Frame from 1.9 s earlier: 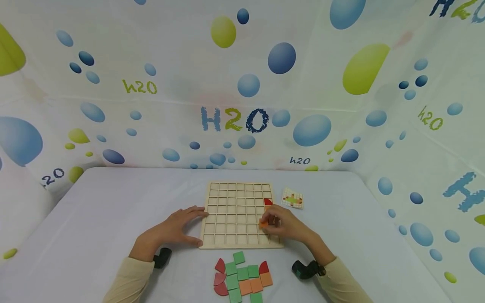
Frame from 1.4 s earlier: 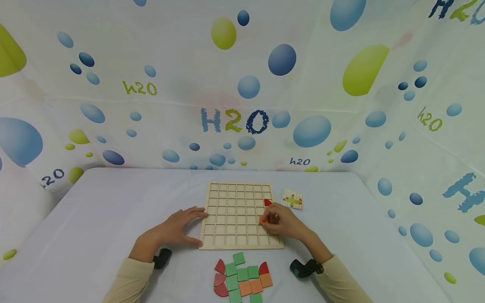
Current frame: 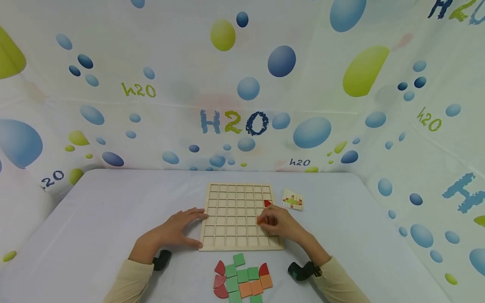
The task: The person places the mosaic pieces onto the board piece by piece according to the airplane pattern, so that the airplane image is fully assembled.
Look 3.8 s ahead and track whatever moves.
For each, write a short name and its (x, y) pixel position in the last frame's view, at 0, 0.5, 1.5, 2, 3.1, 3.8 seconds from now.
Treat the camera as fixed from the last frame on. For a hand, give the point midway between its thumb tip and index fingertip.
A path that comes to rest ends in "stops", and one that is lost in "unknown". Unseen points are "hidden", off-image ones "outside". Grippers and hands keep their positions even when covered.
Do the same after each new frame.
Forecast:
right hand: (254, 224) (253, 230) (251, 253) (258, 271) (257, 278) (254, 278)

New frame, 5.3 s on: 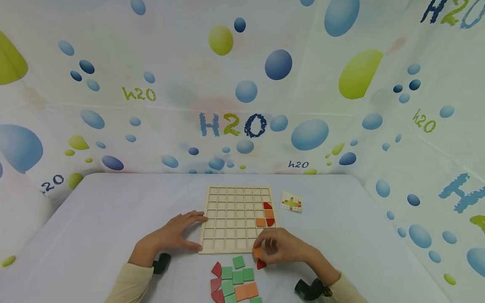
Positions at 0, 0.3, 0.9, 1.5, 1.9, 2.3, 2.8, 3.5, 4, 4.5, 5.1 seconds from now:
orange square tile: (258, 252) (259, 245) (260, 232) (260, 221) (261, 217) stops
right hand: (252, 254) (253, 246) (254, 232) (255, 221) (255, 217) (253, 216) (253, 216) (251, 224) (246, 235) (242, 244) (240, 258)

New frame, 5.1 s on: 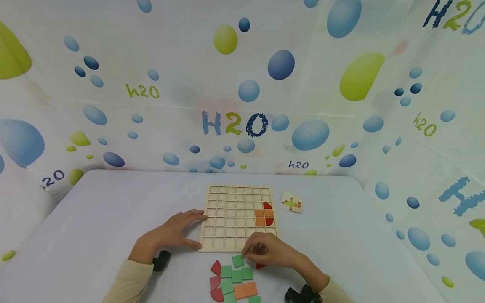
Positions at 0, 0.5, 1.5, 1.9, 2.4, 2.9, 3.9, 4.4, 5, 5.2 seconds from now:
green square tile: (247, 274) (247, 273) (248, 271) (246, 268) (247, 265) (249, 257) (252, 233) (255, 224) (256, 219) (254, 218)
right hand: (240, 256) (239, 276) (240, 273) (239, 270) (241, 267) (242, 259) (245, 234) (248, 225) (249, 220) (248, 219)

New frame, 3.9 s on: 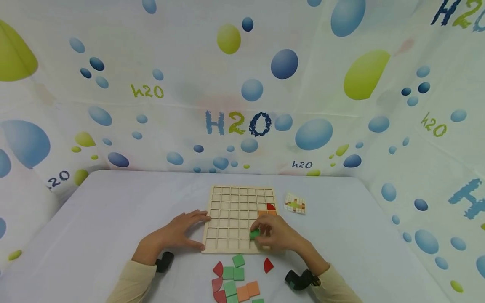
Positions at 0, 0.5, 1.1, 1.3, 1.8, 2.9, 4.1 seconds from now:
green square tile: (255, 234) (258, 225) (259, 220) (257, 218) (254, 215) stops
right hand: (248, 235) (251, 225) (252, 221) (251, 219) (249, 217) (245, 223) (231, 258)

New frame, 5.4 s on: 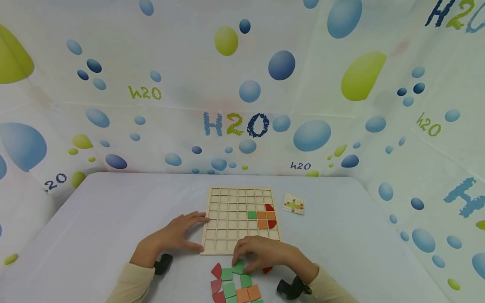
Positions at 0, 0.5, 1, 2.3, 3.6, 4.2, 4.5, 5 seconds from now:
green square tile: (239, 267) (241, 267) (242, 261) (252, 230) (252, 223) stops
right hand: (232, 270) (233, 271) (234, 264) (244, 233) (245, 228) (243, 233) (243, 237) (241, 247)

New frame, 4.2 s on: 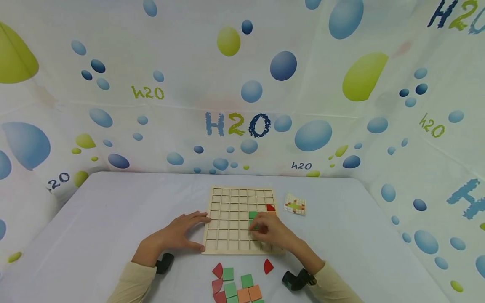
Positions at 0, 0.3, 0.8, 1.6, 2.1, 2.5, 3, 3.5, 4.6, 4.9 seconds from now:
green square tile: (247, 281) (247, 281) (247, 281) (247, 281) (244, 277) (243, 274) (242, 269) (243, 253) (247, 229) (246, 227)
right hand: (245, 233) (244, 237) (242, 247) (236, 270) (238, 279) (236, 278) (236, 271) (237, 255) (240, 229) (240, 227)

